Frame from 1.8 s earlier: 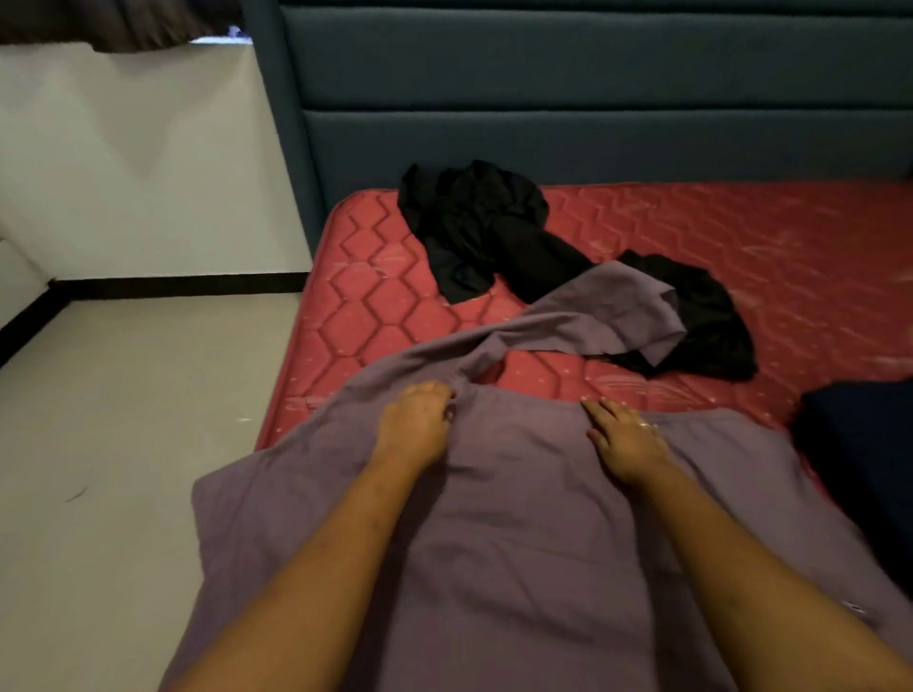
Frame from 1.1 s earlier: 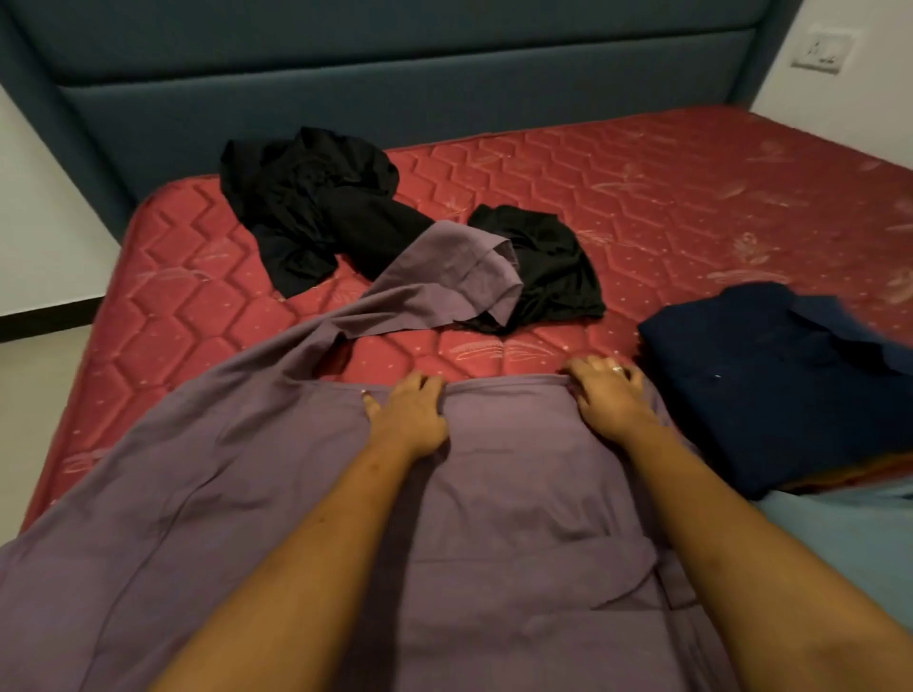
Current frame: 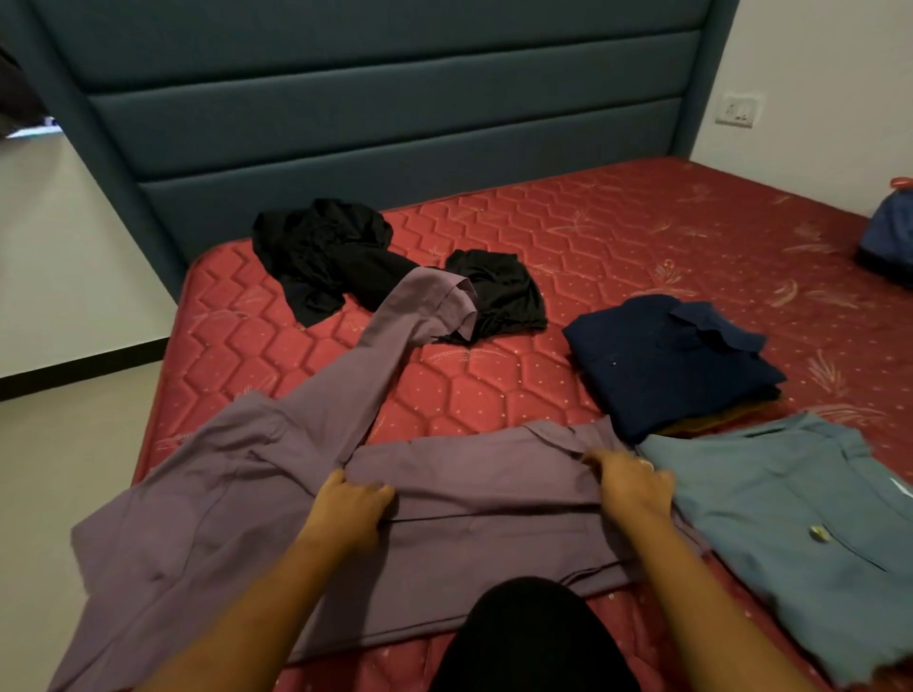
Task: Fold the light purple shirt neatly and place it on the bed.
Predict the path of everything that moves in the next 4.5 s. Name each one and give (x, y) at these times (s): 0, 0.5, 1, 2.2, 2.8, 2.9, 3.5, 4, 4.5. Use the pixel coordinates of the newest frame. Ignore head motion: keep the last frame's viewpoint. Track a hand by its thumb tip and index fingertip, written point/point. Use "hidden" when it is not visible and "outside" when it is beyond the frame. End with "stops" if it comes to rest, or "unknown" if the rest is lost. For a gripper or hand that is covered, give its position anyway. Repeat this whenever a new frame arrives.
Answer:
light purple shirt: (357, 521) (366, 516) (372, 525) (363, 531) (364, 533) (363, 519) (336, 519) (351, 520) (349, 526)
left hand: (374, 535)/(378, 512) (465, 459)/(450, 433) (488, 447)/(466, 426) (445, 452)/(433, 426) (254, 448)/(250, 438) (238, 455)/(233, 435) (144, 474)/(190, 467) (127, 549)/(109, 564) (272, 520)/(242, 482)
right hand: (613, 458)/(590, 444) (549, 414)/(551, 409) (633, 391)/(635, 382) (594, 429)/(602, 416) (351, 396)/(375, 397) (344, 381)/(385, 386) (179, 567)/(181, 549) (281, 515)/(266, 481) (286, 469)/(305, 426)

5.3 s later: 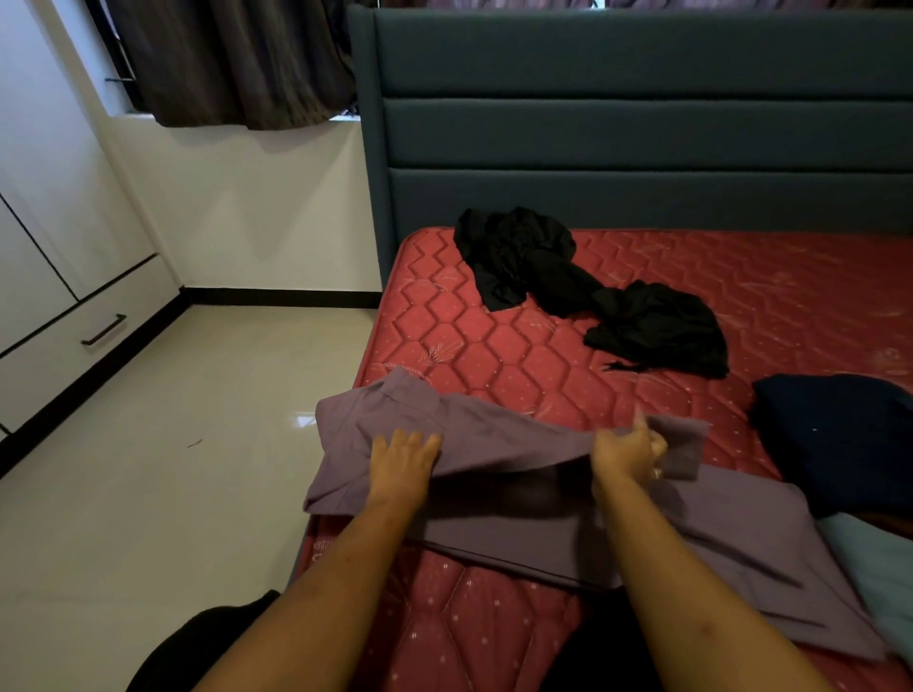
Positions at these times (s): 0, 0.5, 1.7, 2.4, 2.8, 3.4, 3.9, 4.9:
light purple shirt: (549, 499) (547, 502) (543, 497) (542, 500) (527, 498) (553, 496) (540, 494) (539, 503)
left hand: (418, 467)/(437, 427) (479, 462)/(476, 437) (485, 396)/(480, 393) (602, 521)/(602, 464) (611, 512)/(607, 454) (457, 418)/(447, 395) (438, 420)/(415, 385) (604, 495)/(576, 449)
right hand: (607, 438)/(633, 418) (652, 462)/(667, 481) (682, 459)/(662, 435) (688, 488)/(677, 472) (763, 499)/(752, 477) (574, 441)/(571, 415) (430, 438)/(439, 408) (674, 481)/(678, 456)

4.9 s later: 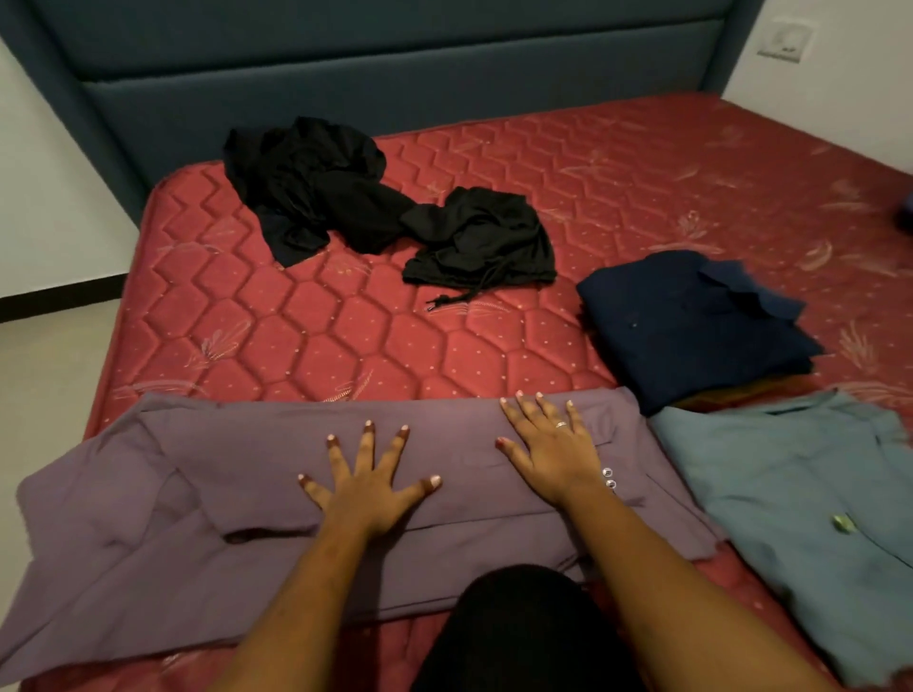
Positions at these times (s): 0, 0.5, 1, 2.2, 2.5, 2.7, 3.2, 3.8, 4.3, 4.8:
light purple shirt: (364, 514) (350, 508) (348, 505) (278, 517) (282, 516) (285, 513) (294, 515) (280, 517) stops
left hand: (437, 475)/(402, 425) (438, 464)/(414, 424) (533, 459)/(521, 437) (354, 553)/(343, 516) (334, 536)/(321, 491) (337, 524)/(320, 513) (357, 412)/(345, 432) (331, 403)/(318, 409) (340, 431)/(353, 424) (329, 461)/(345, 431)
right hand: (506, 435)/(513, 394) (598, 420)/(634, 398) (587, 455)/(640, 404) (356, 503)/(365, 408) (339, 519)/(348, 439) (338, 510)/(334, 460) (453, 417)/(459, 391) (453, 414)/(477, 379) (366, 477)/(375, 458) (369, 479)/(343, 480)

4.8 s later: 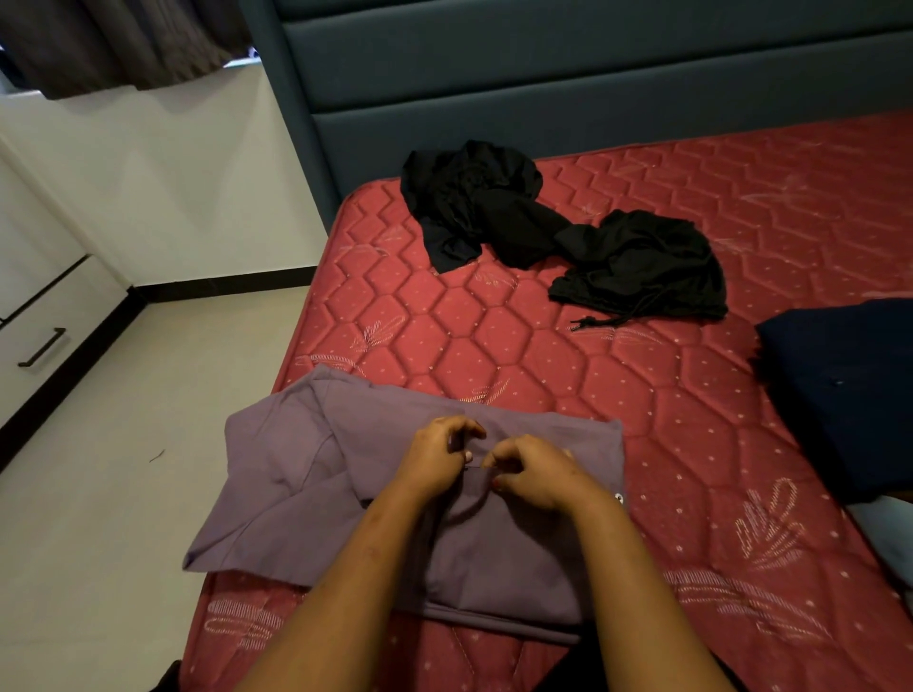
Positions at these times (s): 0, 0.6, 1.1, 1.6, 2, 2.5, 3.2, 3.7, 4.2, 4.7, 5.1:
light purple shirt: (414, 499) (411, 497) (418, 499) (480, 478) (406, 483) (403, 483) (408, 481) (384, 420) (408, 506) (410, 517) (412, 516)
left hand: (459, 457)/(478, 433) (433, 483)/(442, 454) (495, 541)/(489, 494) (459, 452)/(469, 432) (366, 458)/(361, 428) (338, 474)/(351, 432) (405, 440)/(384, 436) unknown
right hand: (497, 485)/(474, 478) (570, 448)/(563, 424) (578, 512)/(604, 491) (604, 362)/(648, 343) (367, 444)/(394, 404) (388, 501)/(400, 438) (443, 438)/(463, 396) (321, 520)/(321, 526) (371, 516)/(371, 473) (443, 438)/(435, 411) (401, 426)/(417, 403)

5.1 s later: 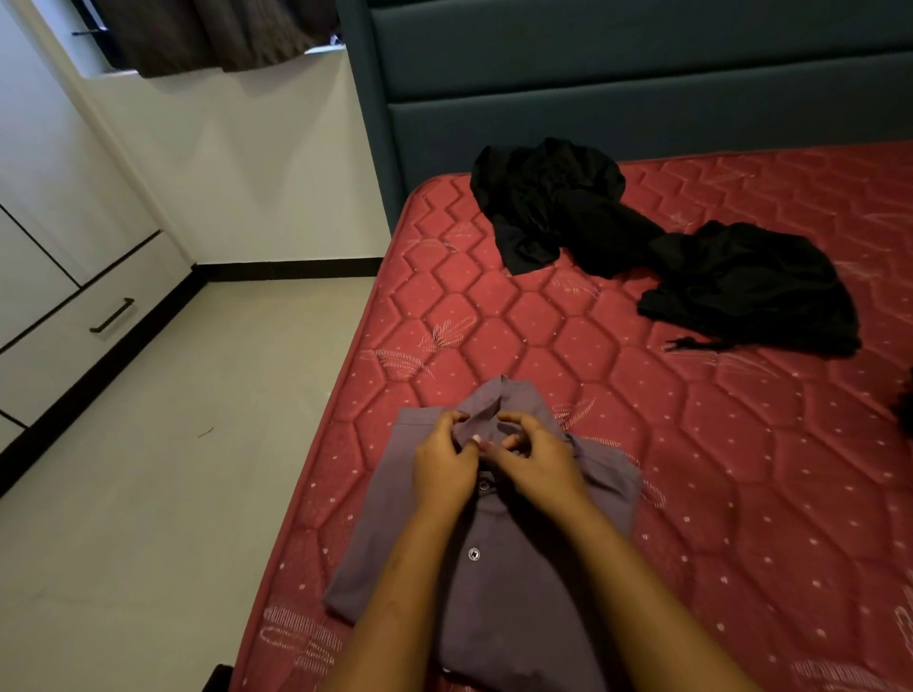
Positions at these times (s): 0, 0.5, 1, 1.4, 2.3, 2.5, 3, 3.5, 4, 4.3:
light purple shirt: (485, 542) (483, 542) (488, 537) (492, 526) (494, 523) (496, 521) (491, 520) (490, 523) stops
left hand: (473, 438)/(468, 420) (442, 461)/(448, 438) (494, 393)/(509, 368) (534, 395)/(525, 403) (544, 371)/(516, 387) (525, 357)/(525, 357) (468, 370)/(473, 383) (447, 393)/(470, 365) (465, 361)/(458, 371) (456, 384)/(460, 391)
right hand: (481, 441)/(496, 416) (500, 452)/(504, 401) (549, 461)/(525, 438) (552, 456)/(542, 435) (532, 440)/(542, 429) (549, 429)/(555, 405) (565, 439)/(545, 380) (566, 440)/(538, 399) (551, 439)/(526, 408) (549, 436)/(539, 397)

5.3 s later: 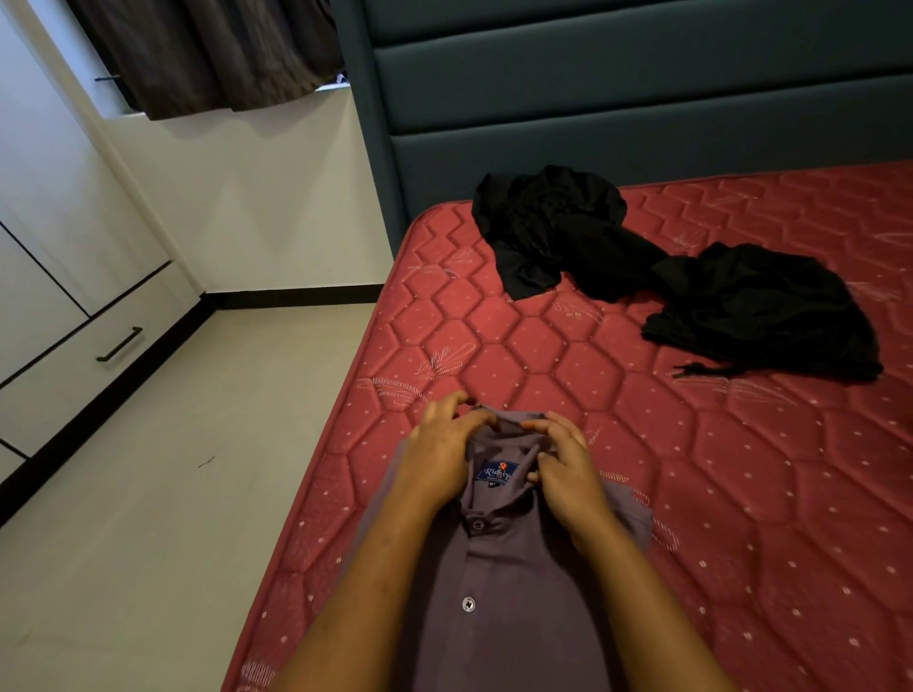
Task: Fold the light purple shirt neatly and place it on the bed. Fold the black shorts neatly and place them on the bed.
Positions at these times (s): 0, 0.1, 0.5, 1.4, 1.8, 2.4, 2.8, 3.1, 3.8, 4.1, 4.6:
light purple shirt: (485, 571) (486, 570) (488, 567) (484, 555) (483, 565) (482, 587) (485, 588) (484, 592) (504, 575) (710, 457) outside
left hand: (471, 434)/(490, 420) (470, 429)/(486, 433) (473, 415)/(463, 428) (498, 423)/(509, 414) (479, 485)/(472, 448) (481, 529)/(468, 478) (490, 515)/(463, 460) (485, 516)/(443, 471) (407, 555)/(398, 484) (574, 407)/(592, 380) outside
right hand: (544, 467)/(515, 431) (536, 470)/(506, 434) (517, 471)/(522, 436) (530, 446)/(522, 415) (510, 467)/(534, 425) (501, 516)/(507, 515) (506, 485)/(514, 437) (510, 510)/(534, 448) (577, 578)/(599, 486) (826, 479)/(850, 386) outside

